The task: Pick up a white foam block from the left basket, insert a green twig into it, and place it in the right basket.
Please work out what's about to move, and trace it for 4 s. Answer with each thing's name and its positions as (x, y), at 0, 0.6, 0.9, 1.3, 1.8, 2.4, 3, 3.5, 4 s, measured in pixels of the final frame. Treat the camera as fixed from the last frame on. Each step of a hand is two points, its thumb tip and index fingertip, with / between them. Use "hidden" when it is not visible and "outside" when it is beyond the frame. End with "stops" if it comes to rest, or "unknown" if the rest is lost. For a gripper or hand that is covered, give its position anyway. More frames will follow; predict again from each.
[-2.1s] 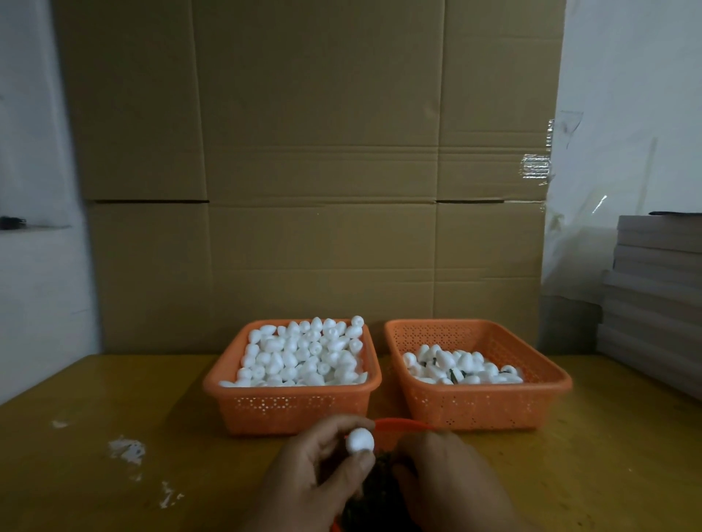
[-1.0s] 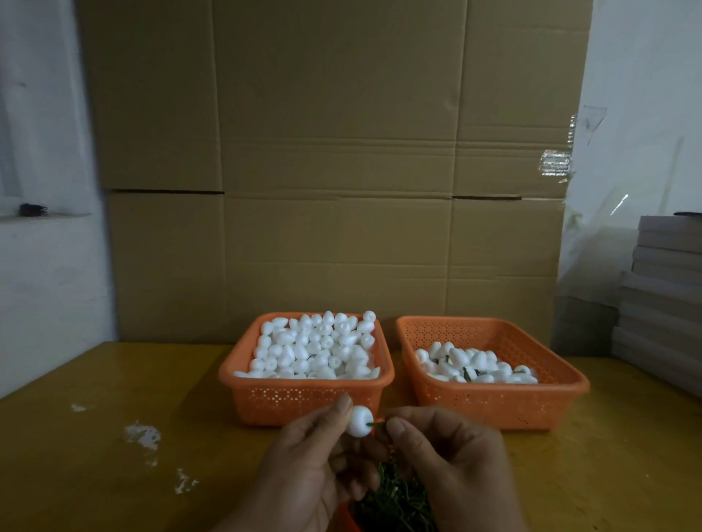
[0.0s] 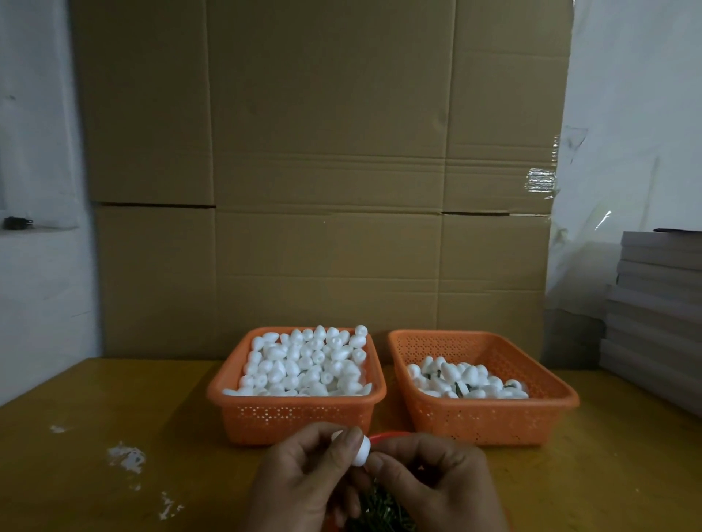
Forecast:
white egg-shaped foam block: (355, 448) (354, 440) (354, 442) (355, 442) (360, 427) (369, 416) (375, 405) (423, 357) hidden
left hand: (368, 450)/(367, 455) (388, 438)/(379, 441) (376, 450)/(377, 437) (375, 442)/(361, 456) (389, 433)/(387, 428) (386, 439)/(394, 410) (397, 444)/(392, 393) (393, 477)/(389, 443) (393, 482)/(388, 455)
right hand: (367, 468)/(363, 462) (363, 474)/(363, 471) (360, 482)/(357, 476) (351, 477)/(353, 476) (366, 474)/(356, 460) (370, 475)/(357, 456) (377, 451)/(362, 439) (435, 365)/(429, 373) (429, 359)/(445, 381)

